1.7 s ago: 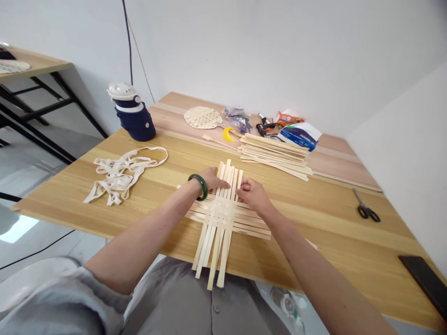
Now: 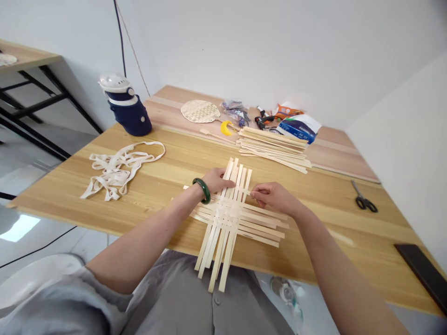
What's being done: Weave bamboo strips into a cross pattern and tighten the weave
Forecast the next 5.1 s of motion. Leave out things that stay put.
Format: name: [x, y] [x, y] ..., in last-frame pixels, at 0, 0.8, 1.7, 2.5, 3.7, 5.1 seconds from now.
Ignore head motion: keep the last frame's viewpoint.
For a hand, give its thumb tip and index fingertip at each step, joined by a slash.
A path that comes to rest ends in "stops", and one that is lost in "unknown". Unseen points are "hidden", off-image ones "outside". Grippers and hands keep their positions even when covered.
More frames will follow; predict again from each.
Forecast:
single flat bamboo strip: [285, 209] [282, 202] [281, 206] [278, 204] [274, 205] [272, 204]
left hand: [235, 186]/[235, 182] [246, 189]/[238, 186] [232, 184]/[228, 185] [236, 186]/[235, 185] stops
right hand: [250, 194]/[257, 203] [249, 193]/[256, 201] [250, 195]/[257, 201] [239, 191]/[240, 191] [235, 192]/[236, 189] [252, 197]/[259, 202]

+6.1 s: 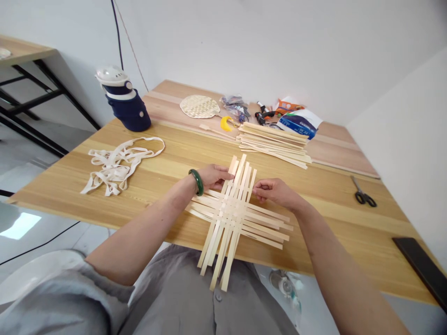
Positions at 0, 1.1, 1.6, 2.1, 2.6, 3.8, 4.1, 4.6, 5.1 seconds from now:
woven bamboo strip cross: [232, 212] [234, 211] [234, 211] [235, 213] [235, 213] [227, 208] [227, 211] [223, 209] [222, 208]
single flat bamboo strip: [272, 199] [276, 203] [275, 203] [276, 204] [275, 205] [250, 191] [244, 191] [235, 186] [228, 187]
left hand: [240, 180]/[235, 178] [233, 186]/[232, 180] [235, 185]/[229, 178] [233, 185]/[228, 181] [235, 186]/[231, 181] [224, 176]/[228, 174] [222, 177]/[226, 176] [210, 184]/[215, 182] [210, 186]/[216, 184]
right hand: [251, 192]/[256, 196] [250, 191]/[257, 196] [249, 192]/[257, 196] [251, 193]/[258, 197] [250, 193]/[257, 196] [258, 193]/[259, 197] [250, 192]/[252, 199] [248, 189]/[247, 194] [243, 187]/[241, 192]

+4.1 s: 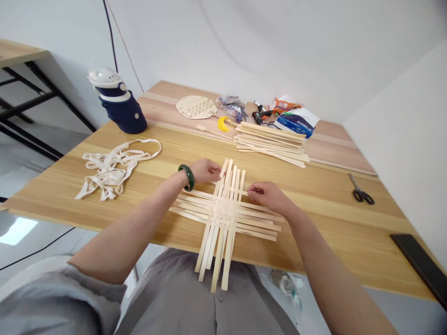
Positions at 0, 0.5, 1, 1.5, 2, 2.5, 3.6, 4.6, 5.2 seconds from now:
woven bamboo strip cross: [225, 212] [221, 211] [221, 209] [218, 207] [230, 189] stops
single flat bamboo strip: [242, 192] [233, 187] [226, 188] [222, 187] [234, 172] [233, 171] [230, 173] [232, 178] [231, 178]
left hand: [220, 178]/[224, 177] [207, 185]/[212, 184] [207, 187]/[214, 185] [215, 200]/[208, 183] [227, 182]/[224, 169] [231, 184]/[226, 168] [231, 183]/[224, 169] [231, 184]/[222, 172] [226, 188]/[219, 170]
right hand: [248, 193]/[250, 199] [246, 189]/[245, 194] [241, 188]/[239, 192] [223, 209]/[226, 191] [237, 188]/[240, 175] [232, 188]/[241, 171] [238, 187]/[245, 177] [237, 186]/[239, 175] [237, 188]/[239, 174]

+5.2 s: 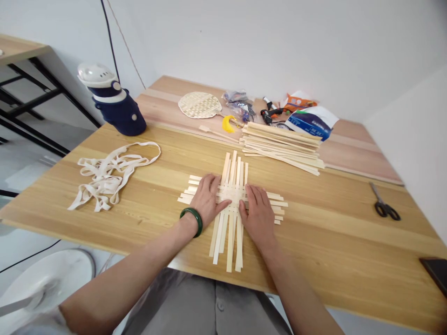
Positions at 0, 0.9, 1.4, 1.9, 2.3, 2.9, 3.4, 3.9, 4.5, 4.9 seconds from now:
left hand: [229, 199]/[223, 178] [233, 200]/[223, 184] [233, 200]/[223, 185] [232, 202]/[228, 189] [231, 203]/[224, 187] [233, 204]/[223, 188] [232, 205]/[223, 190] [224, 200]/[222, 182] [232, 200]/[227, 185] [232, 200]/[225, 185]

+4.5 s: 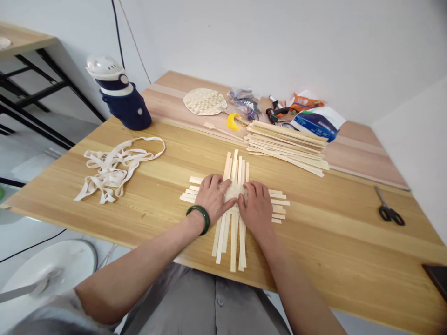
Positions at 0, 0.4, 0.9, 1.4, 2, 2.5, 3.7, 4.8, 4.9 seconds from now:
left hand: [235, 198]/[230, 183] [234, 198]/[228, 183] [236, 196]/[229, 184] [236, 196]/[229, 186] [237, 196]/[228, 185] [236, 197]/[230, 186] [229, 223]/[229, 201] stops
right hand: [241, 195]/[243, 186] [242, 194]/[242, 185] [243, 192]/[241, 186] [245, 193]/[240, 189] [243, 194]/[238, 184] [243, 194]/[238, 175] [259, 200]/[249, 190] [260, 207]/[255, 197] [260, 207]/[255, 197]

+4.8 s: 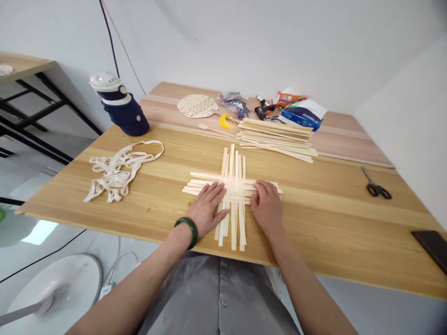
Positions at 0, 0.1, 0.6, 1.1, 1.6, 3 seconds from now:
left hand: [227, 209]/[226, 190] [227, 209]/[227, 191] [226, 190]/[226, 185] [223, 192]/[228, 175] [221, 193]/[227, 178] [227, 194]/[228, 183]
right hand: [256, 192]/[251, 185] [256, 193]/[251, 185] [256, 193]/[252, 184] [249, 196]/[244, 182] [248, 192]/[242, 181] [255, 196]/[249, 188]

